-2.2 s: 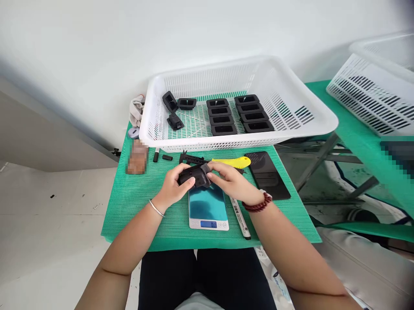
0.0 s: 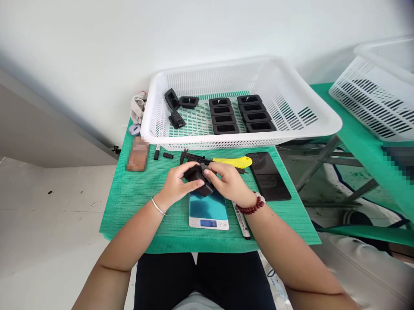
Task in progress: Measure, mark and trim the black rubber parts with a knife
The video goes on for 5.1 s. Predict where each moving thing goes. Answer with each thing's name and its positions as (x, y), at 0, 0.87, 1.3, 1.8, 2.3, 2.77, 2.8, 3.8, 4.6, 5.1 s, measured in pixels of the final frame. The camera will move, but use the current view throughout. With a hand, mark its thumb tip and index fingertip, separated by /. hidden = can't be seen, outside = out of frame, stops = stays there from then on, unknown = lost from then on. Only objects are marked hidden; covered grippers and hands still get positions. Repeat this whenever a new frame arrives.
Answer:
black rubber part: (199, 179) (201, 175) (199, 174) (200, 174) (200, 175) (197, 174) (197, 174) (197, 182) (195, 180) (178, 168)
dark sandpaper piece: (206, 170) (212, 165) (209, 164) (210, 168) (214, 163) (209, 166) (209, 166) (205, 168) (216, 160) (212, 156)
left hand: (204, 182)/(201, 165) (200, 174)/(197, 164) (198, 171)/(195, 162) (198, 171)/(195, 163) (199, 174)/(197, 165) (200, 177)/(199, 165) (201, 177)/(198, 165) (193, 172)/(194, 173) (191, 169)/(185, 178) (170, 155)/(172, 157)
right hand: (205, 169)/(216, 180) (208, 165)/(209, 171) (207, 166)/(207, 170) (208, 169)/(204, 167) (216, 159)/(209, 164) (208, 169)/(205, 168) (208, 170)/(205, 169) (202, 170)/(207, 178) (212, 159)/(214, 168) (218, 161)/(216, 160)

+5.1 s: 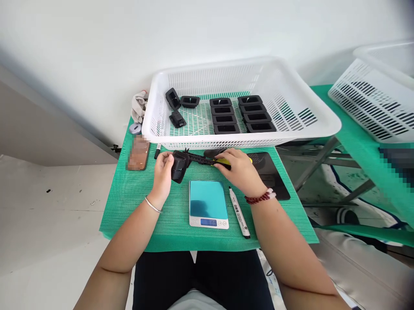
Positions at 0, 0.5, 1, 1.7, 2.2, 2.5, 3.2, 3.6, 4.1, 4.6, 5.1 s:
black rubber part: (179, 167) (169, 159) (173, 161) (186, 166) (183, 162) (180, 161) (185, 160) (185, 159) (193, 164) (185, 163) (187, 164)
white marker pen: (239, 212) (239, 212) (257, 196) (225, 189) (218, 181) (218, 185) (228, 189) (229, 185) (228, 181) (234, 188) (225, 187)
left hand: (171, 154)/(173, 156) (157, 149)/(164, 150) (168, 151)/(172, 151) (182, 163)/(185, 158) (169, 156)/(179, 151) (170, 156)/(178, 152) (185, 168)/(174, 158) (183, 168)/(175, 159) (195, 176)/(188, 161) (192, 173)/(186, 156) (191, 173)/(186, 157)
right hand: (219, 161)/(216, 159) (227, 166)/(231, 171) (262, 194)/(257, 177) (201, 172)/(209, 173) (201, 169)/(205, 164) (198, 175)/(200, 168) (212, 173)/(206, 171) (213, 168)/(210, 166) (210, 167)/(214, 162) (213, 170)/(209, 167) (204, 170)/(205, 167)

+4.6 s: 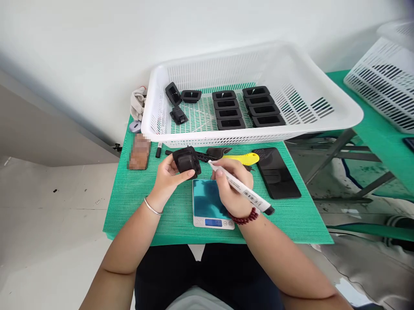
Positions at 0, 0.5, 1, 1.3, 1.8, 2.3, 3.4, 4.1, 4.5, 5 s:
black rubber part: (187, 162) (188, 163) (182, 158) (190, 163) (186, 158) (183, 156) (252, 177) (190, 118) (195, 115) (195, 115)
white marker pen: (241, 188) (230, 186) (223, 182) (234, 182) (235, 186) (235, 185) (243, 210) stops
left hand: (195, 173)/(188, 154) (193, 173)/(188, 156) (180, 164)/(182, 154) (190, 171)/(181, 153) (186, 166)/(176, 156) (183, 165)/(174, 155) (219, 193)/(236, 168) (177, 134)/(182, 130) (177, 135)/(182, 132) (177, 135)/(183, 134)
right hand: (217, 169)/(213, 166) (208, 169)/(208, 166) (203, 170)/(203, 162) (212, 166)/(215, 160) (212, 171)/(217, 166) (213, 166)/(222, 162) (256, 176)/(224, 157) (197, 139)/(192, 130) (197, 102)/(198, 108) (200, 121)/(196, 131)

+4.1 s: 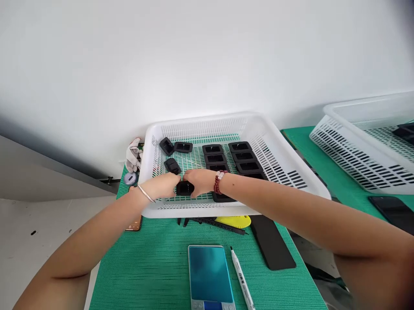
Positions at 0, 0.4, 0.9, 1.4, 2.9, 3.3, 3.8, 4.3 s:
black rubber part: (172, 166) (172, 166) (172, 166) (172, 166) (211, 275) (207, 273) stops
left hand: (172, 193)/(177, 188) (172, 194)/(177, 188) (172, 195)/(178, 191) (176, 195)/(179, 190) (209, 281)/(198, 269) (197, 262)/(187, 257) (182, 224)/(181, 233) (196, 255)/(194, 252)
right hand: (192, 198)/(186, 185) (190, 166)/(191, 167) (194, 182)/(190, 189) (190, 179)/(187, 184) (223, 280)/(228, 268) (219, 261)/(224, 250) (231, 218)/(230, 219) (231, 213)/(230, 213)

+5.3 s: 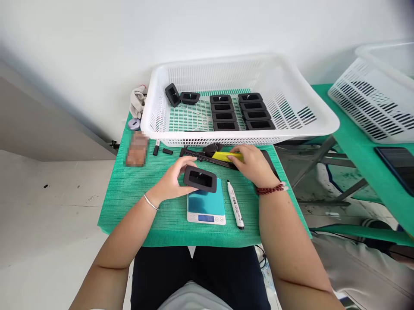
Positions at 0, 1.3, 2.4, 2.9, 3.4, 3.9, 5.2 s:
black rubber part: (200, 179) (175, 159) (180, 169) (174, 163) stops
yellow utility knife: (226, 157) (215, 175) (221, 165) (211, 174) (210, 177) (211, 174) (211, 178)
left hand: (198, 189)/(197, 161) (169, 149)/(171, 150) (181, 159)/(177, 156) (172, 152)/(170, 151) stops
right hand: (229, 156)/(229, 155) (209, 177)/(208, 170) (212, 169)/(217, 165) (204, 178)/(211, 172) stops

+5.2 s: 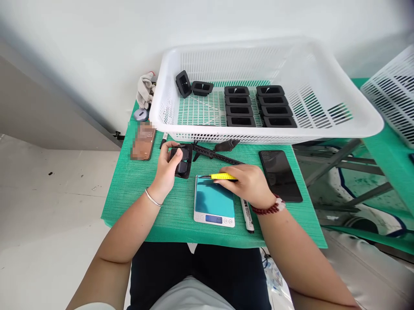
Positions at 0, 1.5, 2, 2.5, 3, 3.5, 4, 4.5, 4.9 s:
black rubber part: (183, 161) (194, 161) (195, 162) (197, 164) (198, 164) (198, 163) (199, 166) (190, 160) (186, 156)
yellow utility knife: (223, 177) (232, 175) (241, 169) (235, 176) (232, 179) (233, 176) (244, 166) (246, 169) (240, 167)
left hand: (181, 149)/(178, 148) (198, 151)/(189, 147) (198, 153)/(192, 148) (199, 154)/(194, 150) (199, 156)/(195, 150) (202, 157)/(194, 150) (204, 159)/(197, 153) (198, 151)/(187, 140) (184, 141)/(183, 140)
right hand: (216, 179)/(221, 173) (224, 178)/(229, 172) (230, 172)/(235, 167) (227, 177)/(232, 170) (226, 180)/(230, 173) (227, 179)/(231, 173) (234, 169)/(238, 165) (235, 169)/(237, 167) (231, 169)/(235, 164)

